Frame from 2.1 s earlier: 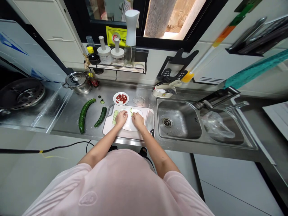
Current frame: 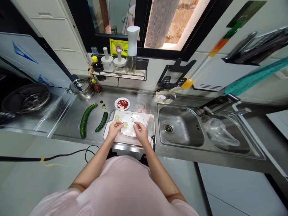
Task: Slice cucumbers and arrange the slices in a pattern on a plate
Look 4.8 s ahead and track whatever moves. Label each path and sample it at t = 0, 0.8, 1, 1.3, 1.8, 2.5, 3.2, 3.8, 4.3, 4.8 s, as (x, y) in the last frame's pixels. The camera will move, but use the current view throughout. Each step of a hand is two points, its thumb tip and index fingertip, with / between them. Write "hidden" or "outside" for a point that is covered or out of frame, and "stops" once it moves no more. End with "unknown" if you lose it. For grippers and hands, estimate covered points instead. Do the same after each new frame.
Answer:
thin cucumber slice: (125, 125) (129, 123) (129, 124) (129, 124) (127, 124) (126, 122) (126, 122) (132, 120) stops
left hand: (123, 125)/(122, 124) (124, 122)/(128, 128) (127, 123)/(133, 132) (128, 122)/(131, 128) (129, 126)/(128, 126) (129, 126)/(126, 124) (129, 125)/(125, 120) (131, 121)/(129, 120) (130, 119)/(130, 118) (129, 118)/(130, 117)
right hand: (135, 126)/(134, 123) (131, 122)/(130, 124) (132, 122)/(131, 124) (132, 123)/(131, 125) (131, 124)/(131, 126) (131, 125)/(130, 127) (131, 126)/(132, 128) (135, 121)/(136, 122) (136, 118)/(137, 119) (136, 117)/(136, 118)

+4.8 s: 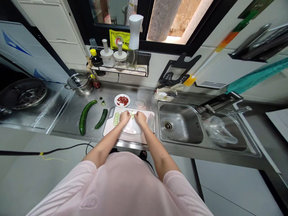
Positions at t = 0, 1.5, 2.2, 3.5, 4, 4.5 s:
right hand: (136, 114)/(137, 115) (136, 114)/(137, 113) (137, 114)/(137, 114) (138, 118)/(136, 117) (137, 123)/(136, 120) (143, 129)/(140, 126)

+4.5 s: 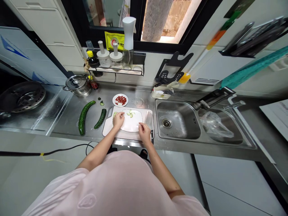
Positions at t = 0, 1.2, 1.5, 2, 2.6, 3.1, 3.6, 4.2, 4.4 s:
thin cucumber slice: hidden (114, 122) (114, 122) (116, 120) (126, 119) (127, 120) (130, 120) (130, 116) (130, 116)
left hand: (122, 116)/(124, 114) (113, 124)/(112, 123) (113, 124)/(113, 123) (116, 120)/(114, 120) (124, 119)/(122, 118) (126, 119)/(125, 118) (129, 117)/(131, 121) (131, 120)/(129, 118) (131, 119)/(129, 117)
right hand: (141, 126)/(138, 124) (139, 128)/(138, 126) (139, 128)/(137, 126) (139, 127)/(137, 125) (132, 118)/(131, 116) (130, 119)/(129, 120) (133, 120)/(131, 120) stops

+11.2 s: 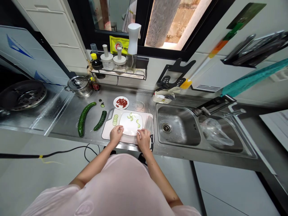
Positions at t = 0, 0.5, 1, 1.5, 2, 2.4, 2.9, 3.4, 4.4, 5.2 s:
thin cucumber slice: (114, 124) (114, 124) (114, 124) (114, 124) (114, 122) (125, 125) (129, 128) (130, 129) (130, 128) (128, 127)
left hand: (122, 129)/(123, 128) (115, 126)/(114, 124) (114, 125)/(112, 124) (114, 124)/(112, 124) (114, 124)/(113, 124) (124, 125)/(123, 124) (130, 129)/(129, 128) (129, 128)/(129, 127) (129, 128)/(130, 129) (130, 128)/(127, 125)
right hand: (139, 133)/(137, 130) (139, 133)/(137, 131) (139, 133)/(137, 131) (138, 134)/(137, 132) (138, 134)/(136, 132) (134, 130)/(134, 128) (131, 129)/(131, 128) stops

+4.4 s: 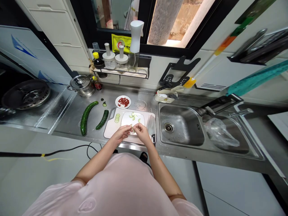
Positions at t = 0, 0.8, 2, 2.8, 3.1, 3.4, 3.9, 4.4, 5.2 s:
thin cucumber slice: (132, 127) (130, 126) (131, 126) (140, 123) stops
left hand: (131, 127)/(132, 129) (132, 128)/(129, 125) (133, 128)/(131, 124) (138, 123)/(137, 122) (138, 123)/(138, 123) (137, 123)/(138, 123) (137, 123)/(139, 122) (138, 125)/(141, 124) (137, 125)/(140, 124)
right hand: (134, 127)/(134, 129) (132, 128)/(133, 130) (136, 128)/(137, 131) (142, 121)/(144, 123) (142, 121)/(143, 122) (142, 122)/(144, 121) (145, 120)/(145, 121) stops

